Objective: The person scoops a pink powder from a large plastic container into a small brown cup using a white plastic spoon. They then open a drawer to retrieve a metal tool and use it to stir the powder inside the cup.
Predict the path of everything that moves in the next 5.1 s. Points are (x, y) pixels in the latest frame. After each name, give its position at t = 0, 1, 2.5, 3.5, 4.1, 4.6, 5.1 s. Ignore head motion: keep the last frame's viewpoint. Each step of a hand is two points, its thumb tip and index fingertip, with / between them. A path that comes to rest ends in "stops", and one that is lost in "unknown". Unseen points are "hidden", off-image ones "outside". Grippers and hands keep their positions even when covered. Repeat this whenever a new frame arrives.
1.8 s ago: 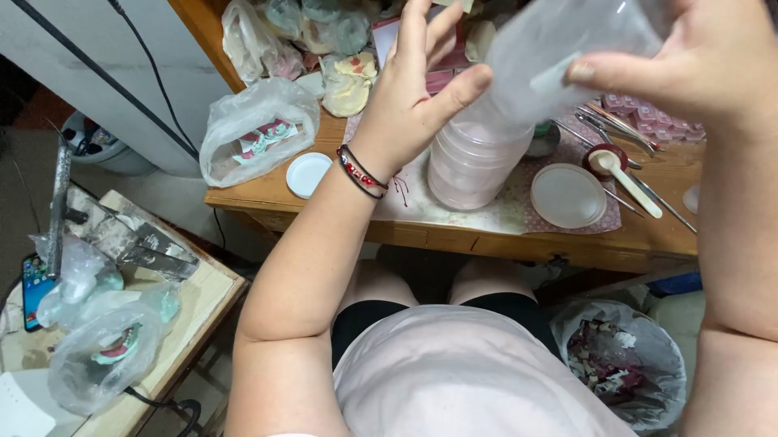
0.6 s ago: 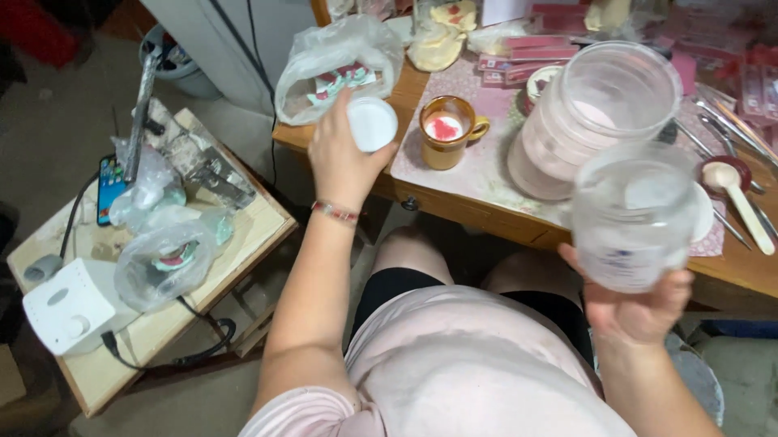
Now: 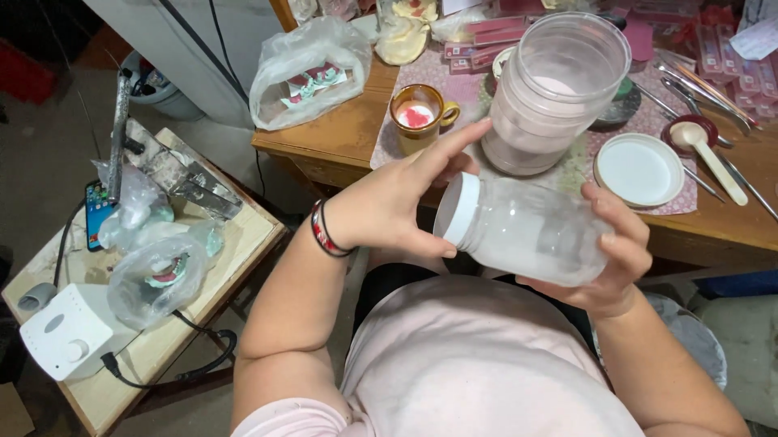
small clear labelled jar: (535, 231) (493, 223) (562, 259) hidden hidden hidden hidden
small white jar lid: (458, 210) (487, 163) (528, 218) hidden hidden hidden hidden
left hand: (451, 252)/(483, 127) (501, 166)/(512, 141) (550, 239)/(564, 185) (741, 405)/outside (687, 371)/(758, 346) (509, 223)/(514, 210) (494, 190)/(491, 177)
right hand: (523, 278)/(604, 239) (562, 212)/(473, 237) (529, 327)/(601, 251) unknown

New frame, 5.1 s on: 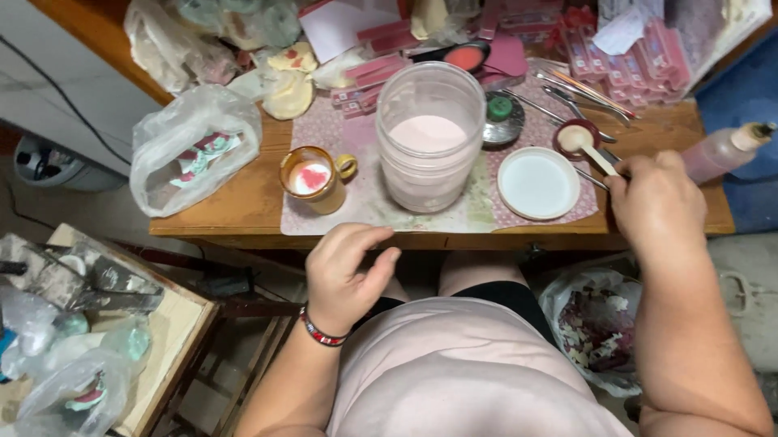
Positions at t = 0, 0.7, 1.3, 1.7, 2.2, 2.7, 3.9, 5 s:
large plastic container of pink powder: (429, 137) (434, 130) (393, 196) (193, 227) (237, 155) (219, 153) stops
white plastic spoon: (596, 155) (509, 62) (523, 135) (250, 147) (240, 135) (202, 147) (242, 101) (217, 118)
left hand: (394, 245)/(388, 233) (460, 209)/(363, 126) (400, 285)/(325, 179) (232, 287)/(137, 221) (267, 215)/(166, 155) (250, 210)/(152, 148) stops
right hand: (614, 178)/(623, 172) (540, 60)/(558, 72) (523, 171)/(514, 176) (270, 176)/(276, 191) (254, 125)/(248, 103) (222, 128)/(227, 124) (254, 69)/(254, 80) (211, 72)/(212, 91)

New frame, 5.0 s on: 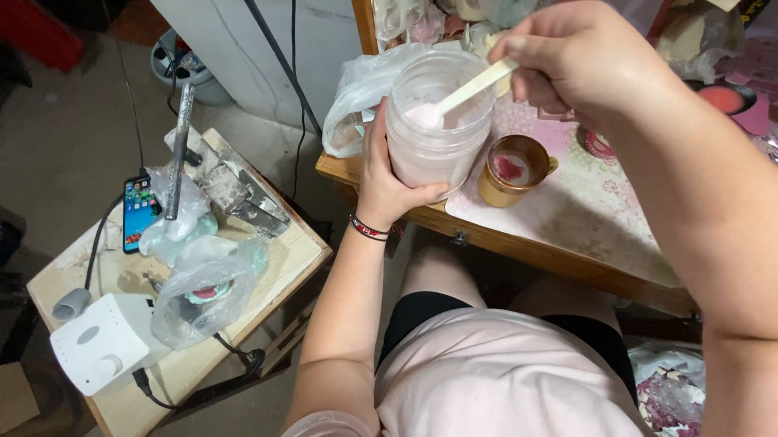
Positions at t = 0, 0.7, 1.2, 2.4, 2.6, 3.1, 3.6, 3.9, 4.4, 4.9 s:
large plastic container of pink powder: (438, 124) (433, 127) (428, 128) (426, 126) (427, 130) (430, 134) (429, 128) (427, 128) stops
white plastic spoon: (468, 90) (496, 80) (558, 97) (553, 132) (421, 103) (422, 124) (476, 78) (482, 84) (487, 87) (566, 148)
left hand: (446, 186)/(381, 104) (444, 198)/(377, 109) (441, 197)/(374, 111) (439, 199)/(374, 111) (442, 200)/(371, 109) (443, 200)/(373, 109) (442, 200)/(373, 109) (439, 200)/(373, 110) stops
right hand: (505, 45)/(495, 64) (548, 57)/(533, 65) (613, 85)/(594, 85) (618, 152)/(604, 152) (483, 167)/(456, 95) (429, 104)/(414, 122) (524, 48)/(515, 55) (530, 67)/(523, 69) (537, 70)/(528, 72) (605, 157)/(600, 138)

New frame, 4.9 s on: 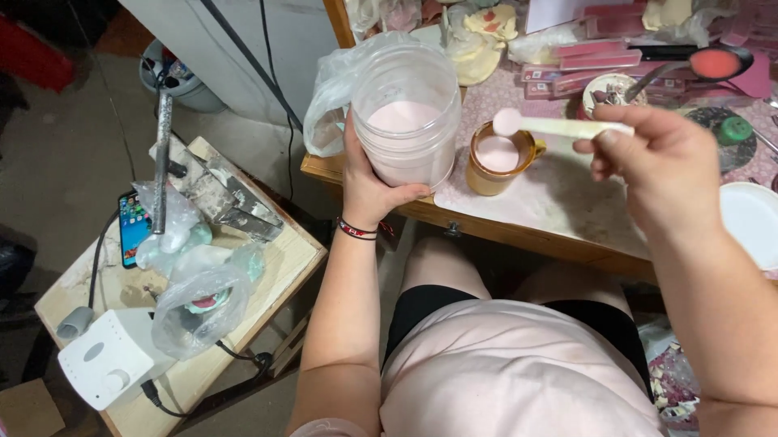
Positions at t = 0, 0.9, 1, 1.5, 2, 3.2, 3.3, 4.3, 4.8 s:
white plastic spoon: (559, 126) (539, 168) (541, 164) (397, 107) (400, 117) (457, 67) (458, 68) (532, 164) (542, 147)
right hand: (602, 133)/(595, 113) (583, 198)/(566, 193) (588, 196)/(572, 189) (476, 89)/(462, 98) (411, 94)/(395, 112) (513, 51)/(505, 45) (511, 49)/(508, 45) (583, 183)/(575, 186) (593, 177)/(591, 178)

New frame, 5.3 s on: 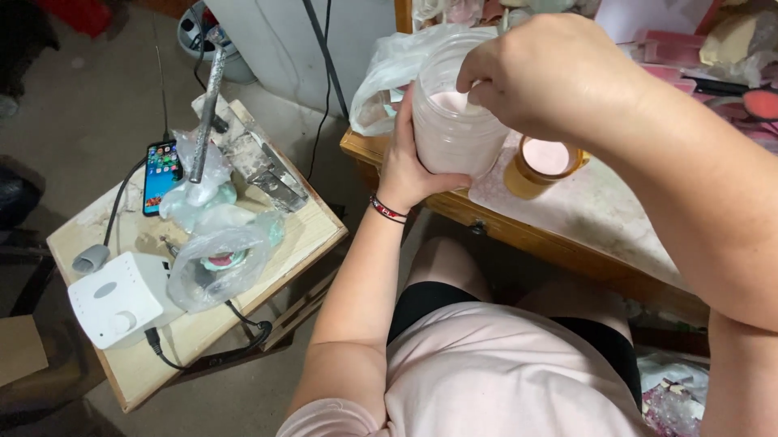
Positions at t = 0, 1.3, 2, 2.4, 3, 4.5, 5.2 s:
white plastic spoon: (474, 100) (529, 65) (590, 154) (580, 172) (580, 180) (473, 98) (473, 98)
left hand: (472, 181)/(409, 83) (469, 181)/(407, 85) (465, 180)/(404, 87) (463, 180)/(404, 88) stops
right hand: (488, 82)/(473, 88) (590, 60)/(585, 54) (641, 175)/(648, 169) (624, 206)/(615, 208) (607, 213)/(610, 213) unknown

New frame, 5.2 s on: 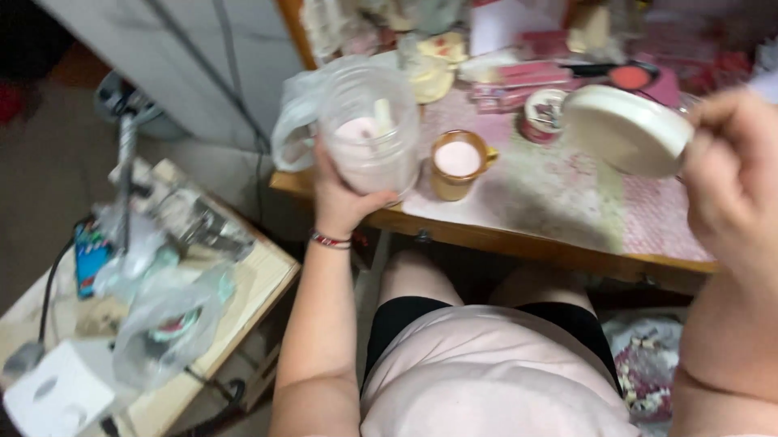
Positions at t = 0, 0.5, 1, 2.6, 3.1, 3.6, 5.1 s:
large white container lid: (626, 130) (374, 89) (357, 103) hidden hidden hidden hidden
wooden drawer: (425, 228) (425, 228) (425, 228) (425, 228) (425, 228) (425, 228) (409, 268)
right hand: (702, 141)/(682, 137) (307, 54)/(349, 57) (278, 71)/(293, 32) (613, 151)/(701, 59) (669, 174)/(754, 96) (754, 179)/(761, 179) (392, 299)/(391, 300)

